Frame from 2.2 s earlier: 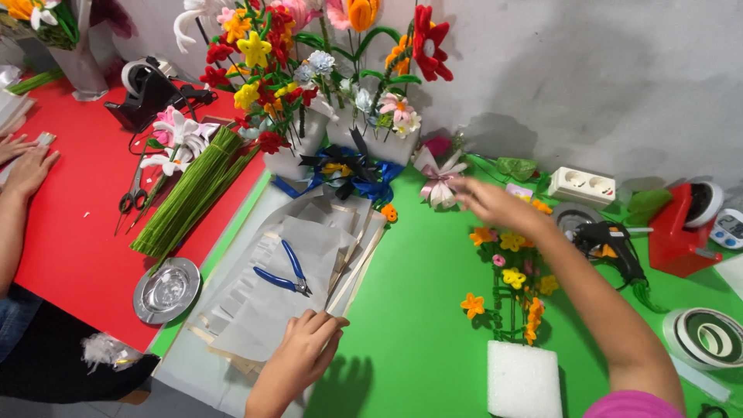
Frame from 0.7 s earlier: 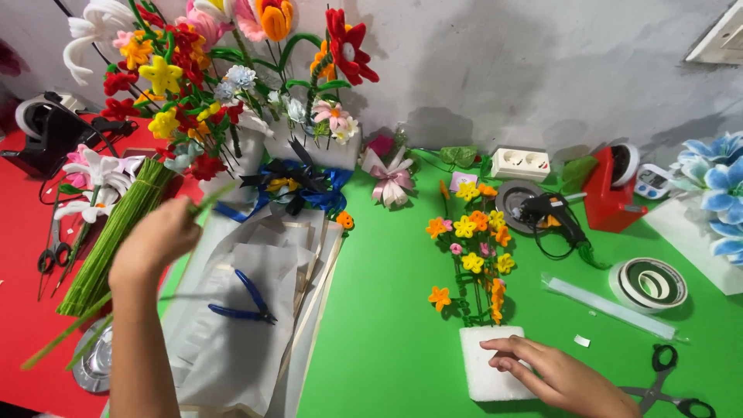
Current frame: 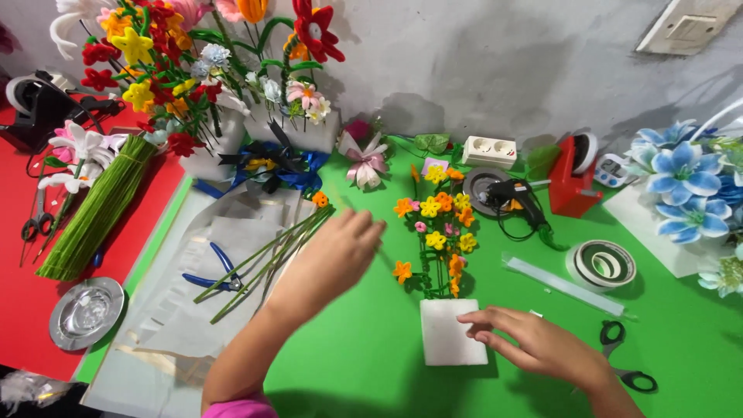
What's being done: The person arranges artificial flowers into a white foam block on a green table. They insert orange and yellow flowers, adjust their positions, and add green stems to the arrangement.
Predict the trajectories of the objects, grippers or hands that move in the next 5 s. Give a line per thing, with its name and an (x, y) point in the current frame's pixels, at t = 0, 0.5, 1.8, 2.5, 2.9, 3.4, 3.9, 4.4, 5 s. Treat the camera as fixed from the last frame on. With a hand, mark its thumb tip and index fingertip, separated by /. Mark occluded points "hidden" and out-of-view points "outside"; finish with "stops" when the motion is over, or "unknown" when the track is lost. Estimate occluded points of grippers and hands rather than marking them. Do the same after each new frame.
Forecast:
single green stem: (369, 232) (492, 294) (363, 275) (360, 309) (360, 309) (339, 276) (335, 281) stops
left hand: (377, 246)/(383, 227) (455, 379)/(463, 372) (305, 229)/(315, 220) (322, 235)/(330, 229) (365, 277)/(366, 261) (343, 253)/(349, 245) (337, 246)/(339, 232) (335, 243)/(333, 225) (213, 191)/(214, 170)
right hand: (482, 340)/(458, 319) (514, 261)/(496, 259) (374, 265)/(363, 254) (533, 328)/(516, 312) (544, 334)/(526, 317) (537, 336)/(521, 320) (534, 337)/(519, 324) (536, 335)/(521, 324) (411, 244)/(394, 241)

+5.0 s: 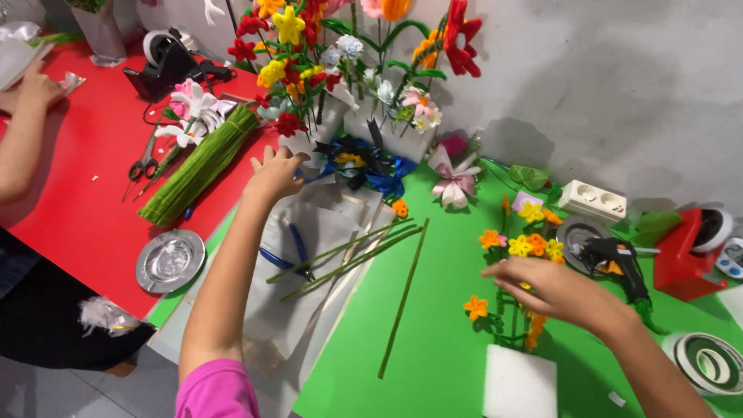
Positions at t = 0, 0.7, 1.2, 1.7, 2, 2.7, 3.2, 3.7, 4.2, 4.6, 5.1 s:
white foam block with flowers: (520, 383) (520, 383) (520, 383) (520, 383) (520, 383) (520, 383) (503, 380) (499, 380) (497, 366) (491, 339) (500, 322)
yellow pipe-cleaner flower sprig: (291, 74) (290, 80) (305, 69) (313, 33) (360, 93) (652, 259) (672, 255) (670, 253) (670, 252) outside outside
left hand: (303, 177)/(308, 158) (294, 170)/(310, 152) (291, 172)/(313, 155) (295, 168)/(310, 149) (297, 163)/(309, 155) (353, 198)/(369, 168) (509, 405)/(513, 343) outside/(505, 345) (492, 413)/(508, 336) (464, 365)/(500, 318) (459, 322)/(520, 340)
right hand: (505, 287)/(484, 278) (296, 110)/(297, 101) (308, 94)/(306, 95) (316, 60)/(314, 71) (366, 138)/(364, 140) (607, 285)/(594, 281) (633, 269)/(615, 265) (623, 272)/(608, 270) (623, 268)/(609, 266) (676, 276)/(662, 260) (708, 295)/(701, 280)

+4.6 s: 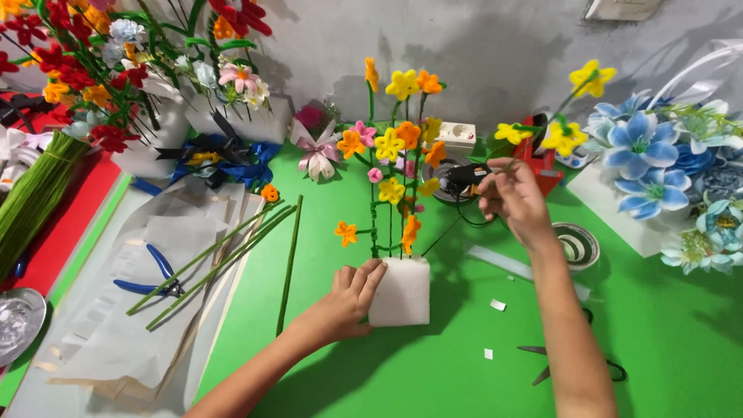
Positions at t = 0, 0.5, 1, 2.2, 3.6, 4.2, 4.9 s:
white foam block with flowers: (399, 291) (404, 274) stops
yellow pipe-cleaner flower sprig: (534, 145) (583, 132) (560, 130) (529, 131) (502, 141) (497, 135) (489, 141)
left hand: (367, 323)/(381, 266) (353, 284)/(404, 281) (344, 289)/(403, 282) (346, 292)/(403, 287) (346, 284)/(401, 283) stops
right hand: (499, 176)/(490, 166) (504, 180)/(500, 169) (502, 178)/(495, 165) (487, 177)/(489, 175) (462, 197)/(465, 187) (461, 193)/(467, 184) (455, 200)/(464, 190)

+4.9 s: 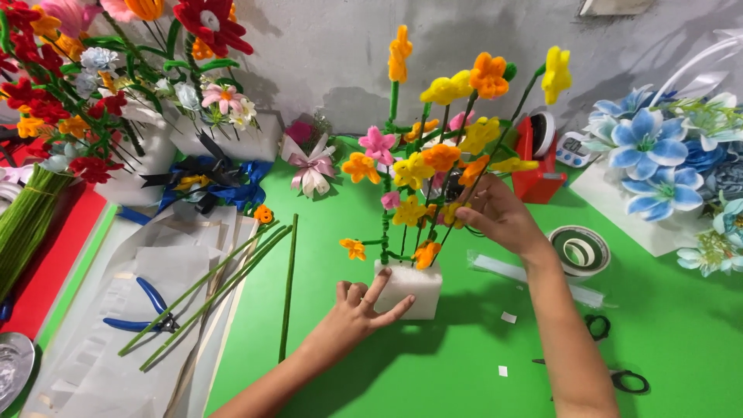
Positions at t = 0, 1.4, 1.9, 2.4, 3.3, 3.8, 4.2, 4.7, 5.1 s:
white foam block with flowers: (409, 291) (412, 294) (410, 290) (387, 265) (390, 244) stops
yellow pipe-cleaner flower sprig: (493, 149) (500, 155) (478, 163) (396, 124) (396, 124) (481, 163) (484, 156) (479, 171) (479, 164)
left hand: (353, 306)/(410, 302) (354, 305)/(411, 303) (352, 303)/(412, 301) (347, 287)/(389, 275) (377, 269)/(364, 227) (377, 268)/(376, 234) stops
right hand: (461, 214)/(470, 202) (475, 205)/(479, 198) (455, 219)/(454, 215) (417, 279)/(409, 210) (408, 259)/(411, 217) (424, 239)/(420, 225) (426, 228)/(426, 220) stops

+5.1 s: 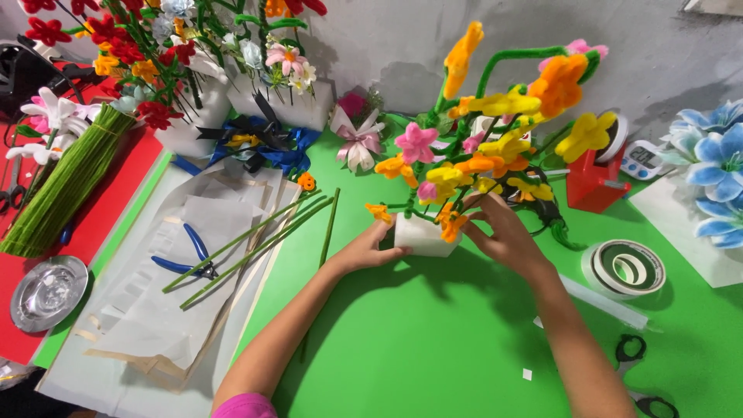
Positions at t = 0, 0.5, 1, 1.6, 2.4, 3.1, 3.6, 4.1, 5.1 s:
left hand: (407, 254)/(411, 219) (409, 254)/(413, 221) (407, 253)/(411, 221) (404, 254)/(409, 222) (406, 255)/(410, 223) (345, 250)/(364, 250) (380, 409)/(408, 405) outside (414, 218)/(412, 209)

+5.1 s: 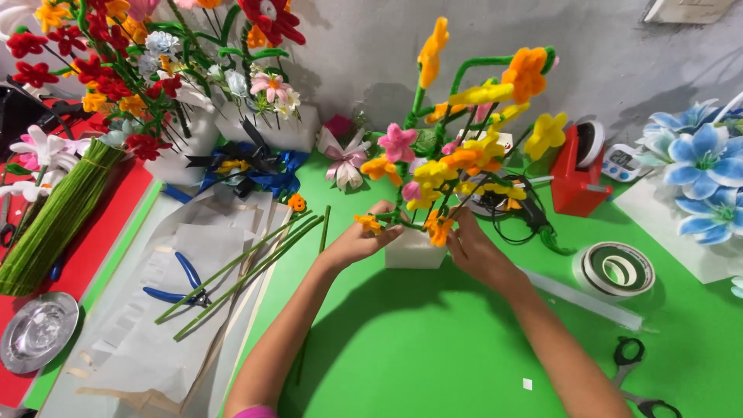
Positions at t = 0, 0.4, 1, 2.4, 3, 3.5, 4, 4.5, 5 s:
left hand: (402, 232)/(399, 224) (407, 234)/(404, 223) (407, 236)/(411, 210) (410, 250)/(404, 231) (399, 250)/(394, 231) (397, 250)/(394, 230) (403, 260)/(402, 235) (400, 254)/(399, 230) (399, 255)/(399, 231)
right hand: (448, 233)/(448, 222) (449, 235)/(442, 221) (447, 234)/(445, 216) (427, 256)/(438, 223) (431, 255)/(437, 225) (443, 240)/(442, 226) (446, 235)/(446, 224) (433, 246)/(436, 222) (440, 244)/(442, 220)

